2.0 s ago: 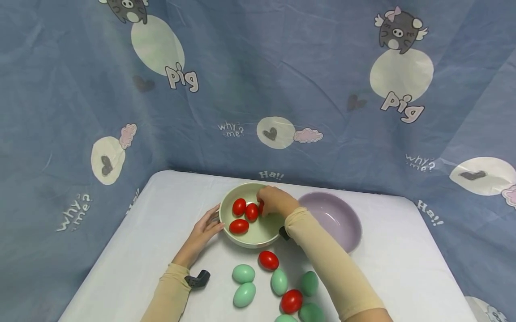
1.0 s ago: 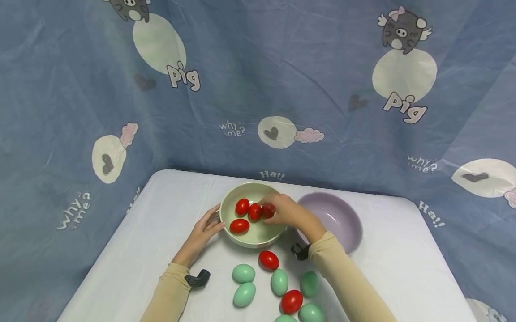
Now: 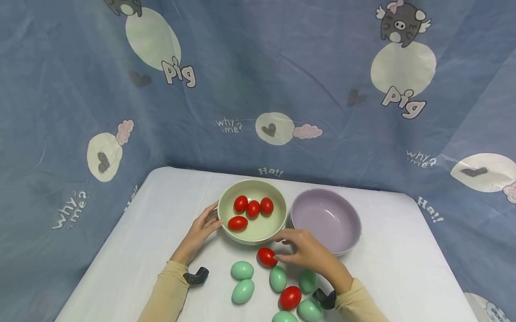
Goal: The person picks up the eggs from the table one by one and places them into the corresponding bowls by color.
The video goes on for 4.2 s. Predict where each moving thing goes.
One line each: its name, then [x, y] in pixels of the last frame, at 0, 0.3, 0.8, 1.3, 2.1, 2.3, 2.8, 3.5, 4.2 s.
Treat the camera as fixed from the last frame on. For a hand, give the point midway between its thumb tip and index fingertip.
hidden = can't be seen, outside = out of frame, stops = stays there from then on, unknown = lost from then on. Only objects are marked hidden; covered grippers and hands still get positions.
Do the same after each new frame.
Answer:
red egg: [267, 258] [267, 258] [266, 261] [267, 257] [266, 236] [264, 229] [258, 218] [250, 215] [250, 214]
right hand: [266, 248] [257, 257] [254, 262] [254, 259] [255, 237] [253, 229] [248, 219] [243, 217] [243, 214]

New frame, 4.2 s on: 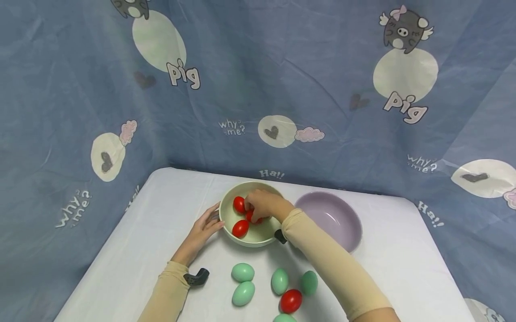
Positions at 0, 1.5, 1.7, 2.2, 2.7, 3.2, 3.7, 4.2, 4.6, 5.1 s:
red egg: [291, 301] [291, 301] [290, 301] [289, 302] [289, 302] [291, 290] [293, 250] [281, 220] [273, 207] [268, 202]
right hand: [244, 216] [275, 278] [277, 293] [278, 307] [278, 305] [280, 290] [281, 252] [269, 222] [262, 208] [259, 205]

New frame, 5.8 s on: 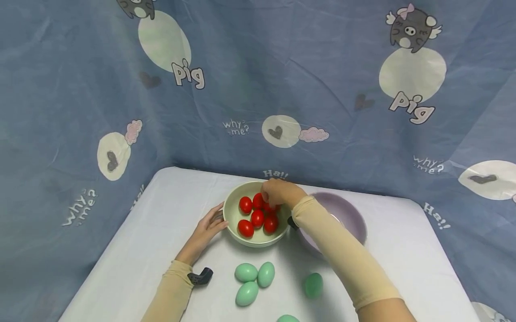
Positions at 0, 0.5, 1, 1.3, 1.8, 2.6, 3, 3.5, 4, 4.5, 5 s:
mint green egg: [246, 273] [246, 273] [246, 273] [246, 273] [246, 273] [246, 273] [247, 273] [248, 274] [248, 265] [263, 254] [283, 235]
left hand: [220, 211] [220, 211] [220, 210] [220, 211] [220, 213] [233, 256] [242, 268] [244, 270] [243, 261] [257, 250] [277, 231]
right hand: [262, 203] [261, 203] [264, 201] [285, 207] [326, 227] [346, 237] stops

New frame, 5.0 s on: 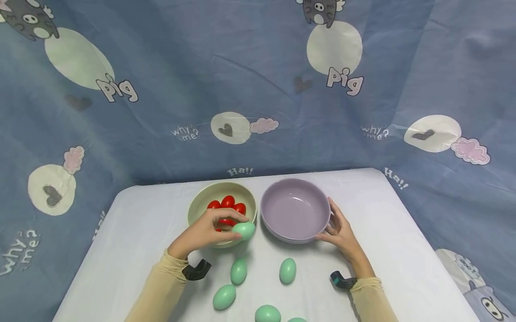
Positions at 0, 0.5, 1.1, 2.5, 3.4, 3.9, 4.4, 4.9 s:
mint green egg: [243, 231] [275, 214] [305, 209] [306, 221] [293, 225] stops
left hand: [238, 229] [270, 212] [301, 208] [305, 211] [287, 208] [266, 236] [239, 265] [237, 272]

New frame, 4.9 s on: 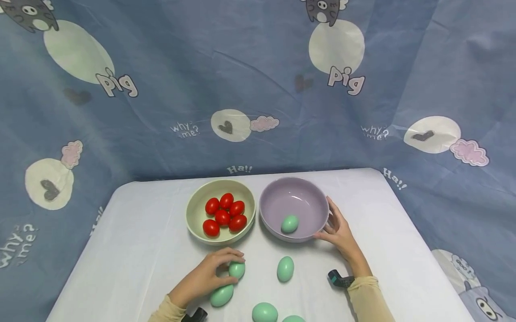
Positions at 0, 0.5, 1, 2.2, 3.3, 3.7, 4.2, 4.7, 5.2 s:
mint green egg: [236, 269] [238, 269] [247, 260] [290, 213] [315, 210] [315, 213] [309, 216] [301, 212] [301, 212]
left hand: [235, 269] [235, 269] [244, 261] [285, 214] [311, 212] [309, 215] [307, 214] [293, 203] [264, 225]

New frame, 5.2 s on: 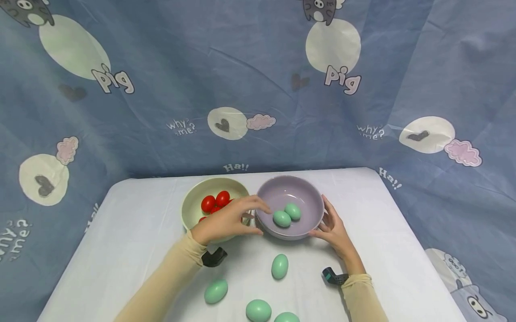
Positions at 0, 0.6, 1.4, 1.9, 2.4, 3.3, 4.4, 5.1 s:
mint green egg: [216, 291] [216, 291] [217, 291] [220, 286] [230, 270] [253, 224] [285, 197] [292, 198]
left hand: [259, 223] [227, 268] [215, 293] [218, 288] [226, 271] [250, 227] [282, 196] [288, 197]

